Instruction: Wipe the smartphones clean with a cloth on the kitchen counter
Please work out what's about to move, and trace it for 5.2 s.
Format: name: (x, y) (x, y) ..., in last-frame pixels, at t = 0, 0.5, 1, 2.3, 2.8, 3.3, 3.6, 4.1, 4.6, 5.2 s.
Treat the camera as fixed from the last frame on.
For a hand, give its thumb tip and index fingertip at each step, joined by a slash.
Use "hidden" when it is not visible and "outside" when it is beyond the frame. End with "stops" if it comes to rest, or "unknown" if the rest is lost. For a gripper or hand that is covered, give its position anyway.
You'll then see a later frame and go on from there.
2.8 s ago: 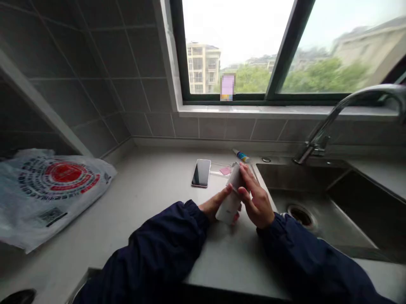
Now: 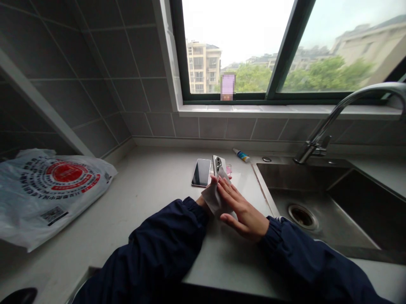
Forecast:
white smartphone with oval camera: (221, 179) (228, 192) hidden (224, 185) (231, 194) (226, 187) (222, 181) (214, 177) (212, 174) (212, 174)
grey cleaning cloth: (214, 196) (228, 190) (229, 189) (233, 185) (234, 185) (234, 185) (230, 188) (226, 190) (224, 196) (225, 195)
left hand: (215, 173)/(230, 180) (228, 188)/(238, 187) unknown
right hand: (220, 217)/(218, 184) (224, 208)/(227, 177) (222, 212)/(219, 182) (223, 203)/(230, 173) unknown

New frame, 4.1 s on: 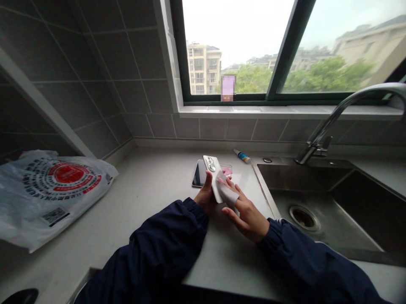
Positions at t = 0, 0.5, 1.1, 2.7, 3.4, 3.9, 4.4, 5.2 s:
white smartphone with oval camera: (215, 178) (212, 175) (213, 175) (233, 202) (235, 206) (232, 199) (229, 194) (210, 176)
grey cleaning cloth: (226, 191) (225, 197) (225, 197) hidden (250, 181) (248, 178) (243, 180) (228, 194)
left hand: (206, 171)/(230, 175) (206, 171)/(228, 177) (213, 172)/(227, 176) (233, 197)/(249, 198) (236, 201)/(250, 201) (229, 190)/(246, 205) (221, 183)/(244, 190) (201, 167)/(220, 173)

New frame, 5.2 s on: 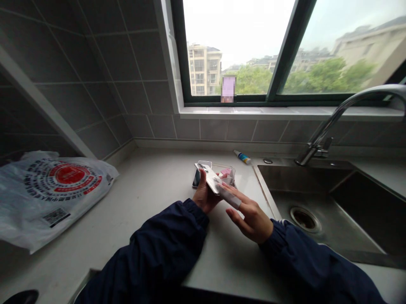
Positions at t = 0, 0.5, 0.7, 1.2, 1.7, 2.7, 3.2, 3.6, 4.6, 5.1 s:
white smartphone with oval camera: (211, 177) (205, 177) (205, 177) (207, 178) (212, 180) (213, 181) (213, 180) (216, 181) (224, 178) (226, 180)
grey cleaning cloth: (229, 195) (229, 186) (227, 188) (230, 185) (236, 190) (237, 194) (242, 205) (238, 207) (244, 214) (245, 211)
left hand: (201, 168)/(221, 174) (200, 168)/(217, 174) (201, 168)/(222, 171) (200, 167)/(215, 174) (211, 173)/(221, 175) (218, 176)/(220, 176) (215, 174)/(218, 177) (221, 175)/(220, 180) (225, 179)/(223, 172) (225, 180)/(224, 176)
right hand: (229, 210)/(220, 188) (222, 209)/(228, 179) (220, 217)/(224, 183) (223, 205)/(230, 177) (237, 193)/(228, 183) (239, 189)/(229, 187) (235, 191)/(233, 188) (221, 205)/(222, 199) (233, 188)/(229, 193) (234, 187)/(229, 189)

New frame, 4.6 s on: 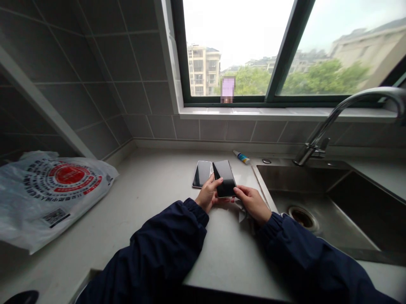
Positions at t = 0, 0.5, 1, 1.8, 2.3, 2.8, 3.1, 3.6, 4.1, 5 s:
grey cleaning cloth: (244, 214) (244, 210) (244, 209) (245, 210) (244, 210) (244, 211) (244, 211) (238, 201) (233, 197) (228, 192)
left hand: (225, 179)/(223, 172) (225, 180)/(223, 176) (216, 174)/(226, 175) (215, 174)/(221, 173) (229, 182)/(217, 172) (232, 186)/(222, 175) (232, 187)/(224, 175) (240, 199)/(234, 190) (230, 187)/(229, 187) (226, 181)/(224, 174)
right hand: (232, 188)/(229, 193) (233, 187)/(229, 189) (232, 187)/(230, 183) (233, 189)/(235, 179) (231, 192)/(233, 182) (232, 192)/(233, 183) (233, 190)/(233, 183) (239, 184)/(237, 179) (237, 185)/(235, 179) (237, 186)/(230, 191)

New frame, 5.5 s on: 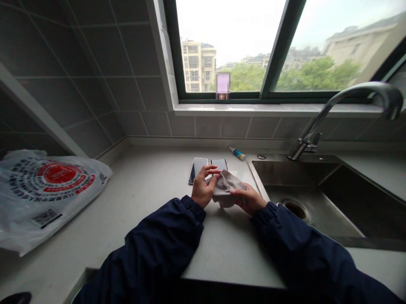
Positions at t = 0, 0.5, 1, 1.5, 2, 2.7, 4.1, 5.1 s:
pink-edged smartphone: (197, 168) (197, 168) (200, 171) (199, 169) (210, 165) (212, 174) (221, 191) (221, 194)
left hand: (218, 175)/(217, 167) (207, 172)/(207, 166) (208, 181)/(191, 158) (203, 181)/(186, 159) (212, 171)/(211, 170) (218, 180)/(216, 169) (213, 170)/(233, 177) (215, 171)/(236, 182)

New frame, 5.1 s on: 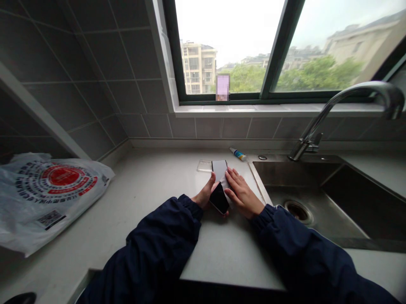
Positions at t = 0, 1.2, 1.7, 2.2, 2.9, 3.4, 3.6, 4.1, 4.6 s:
pink-edged smartphone: (221, 195) (221, 190) (222, 188) (221, 183) (222, 184) (222, 190) (220, 195) stops
grey cleaning cloth: (228, 186) (219, 187) (218, 192) (216, 194) (215, 194) (221, 189) (223, 187) (226, 186) (229, 186)
left hand: (216, 172)/(236, 183) (207, 171)/(231, 174) (203, 171)/(231, 181) (200, 169)/(227, 177) (203, 169)/(230, 176) (206, 170)/(232, 173) (209, 171)/(234, 174) (217, 175)/(236, 181) (216, 174)/(233, 176)
right hand: (225, 190)/(224, 171) (217, 204)/(213, 182) (215, 213)/(208, 188) (214, 221)/(205, 194) (216, 211)/(207, 190) unknown

